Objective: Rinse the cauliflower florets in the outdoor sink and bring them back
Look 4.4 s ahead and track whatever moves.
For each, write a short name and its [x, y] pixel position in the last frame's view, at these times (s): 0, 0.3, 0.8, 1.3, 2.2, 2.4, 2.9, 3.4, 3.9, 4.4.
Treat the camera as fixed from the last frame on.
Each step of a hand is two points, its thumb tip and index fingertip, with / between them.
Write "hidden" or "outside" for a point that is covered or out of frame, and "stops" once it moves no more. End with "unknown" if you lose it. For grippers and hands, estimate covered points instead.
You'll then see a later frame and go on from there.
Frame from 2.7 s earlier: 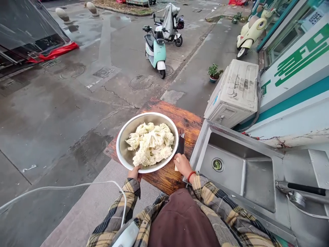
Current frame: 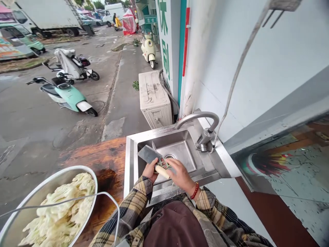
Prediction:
small cleaver with pale handle: [152, 159] [155, 158] [164, 151] [154, 154] [152, 157] [161, 149] [173, 139] [166, 140] [166, 158] [173, 151]
scissors with pale green handles: [161, 161] [163, 156] [171, 150] [171, 148] [170, 147] [180, 148] [191, 157] [189, 155] [172, 153] [170, 152]
left hand: [159, 158]/[159, 159] [162, 157]/[163, 157] [169, 150]/[172, 149] [163, 154]/[163, 153] [159, 156]/[157, 157] [166, 151]/[164, 151] [173, 144]/[176, 140] [165, 147]/[166, 143] [170, 154]/[170, 157] [175, 152]/[174, 154]
right hand: [171, 168]/[168, 159] [191, 158]/[191, 149] [175, 154]/[172, 156] [171, 152]/[172, 154] [174, 150]/[172, 150] [184, 153]/[182, 154] [193, 161]/[191, 162] [191, 159]/[189, 160] [176, 157]/[173, 155] [175, 156]/[173, 148]

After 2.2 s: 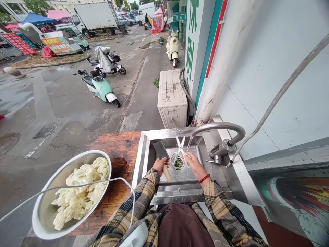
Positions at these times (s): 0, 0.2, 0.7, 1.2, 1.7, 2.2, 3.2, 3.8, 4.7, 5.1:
small cleaver with pale handle: [162, 156] [172, 150] [186, 143] [178, 142] [176, 161] [184, 155] [170, 154] [165, 157] [161, 159] [160, 160]
scissors with pale green handles: [181, 150] [192, 153] [202, 166] [200, 163] [183, 157] [180, 156] [169, 158] [164, 161] [161, 163] [160, 165]
left hand: [169, 156]/[167, 157] [177, 154]/[174, 153] [185, 148]/[189, 145] [176, 150]/[178, 145] [181, 158]/[180, 161] [186, 158]/[185, 158] [174, 159]/[171, 160] [170, 163]/[166, 163] [166, 165]/[163, 166] [165, 165]/[162, 166]
right hand: [185, 155]/[183, 154] [195, 160]/[192, 160] [204, 170]/[202, 171] [202, 168]/[200, 168] [186, 162]/[184, 160] [186, 162]/[184, 152] [210, 158]/[207, 159] [211, 157]/[207, 160] [211, 156]/[209, 161] [198, 164]/[194, 164]

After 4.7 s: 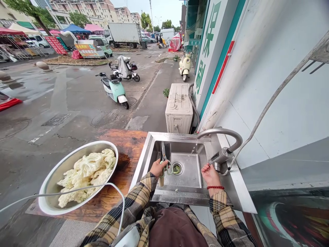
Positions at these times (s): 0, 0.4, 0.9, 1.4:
small cleaver with pale handle: [166, 155] [164, 155] [154, 170] [139, 167]
scissors with pale green handles: [165, 158] [164, 160] [156, 173] [134, 174]
left hand: [170, 160]/[166, 161] [169, 160]/[166, 162] [156, 174]/[157, 174] [121, 180]/[125, 175]
right hand: [211, 161]/[208, 165] [198, 165]/[195, 165] [159, 179]/[158, 178] [131, 177]/[138, 174]

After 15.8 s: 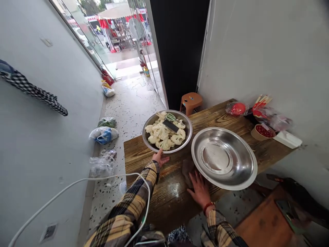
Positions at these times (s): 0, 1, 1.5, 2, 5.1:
steel bowl of cauliflower: [167, 132] [153, 182] [163, 176] [167, 173] [165, 173]
scissors with pale green handles: [170, 118] [170, 118] [170, 118] [172, 153] hidden
pinkish gray rag: [189, 173] [204, 205] [188, 129] [184, 137] [184, 137]
large cauliflower floret: [161, 132] [161, 132] [161, 132] [161, 132] [154, 168]
left hand: [163, 148]/[164, 150] [140, 212]/[137, 210] [160, 210]/[158, 211] [153, 205]/[154, 205] [151, 171]/[146, 171]
right hand: [190, 187]/[190, 173] [210, 200]/[205, 199] [191, 135]/[190, 127] [173, 154]/[170, 149] unknown

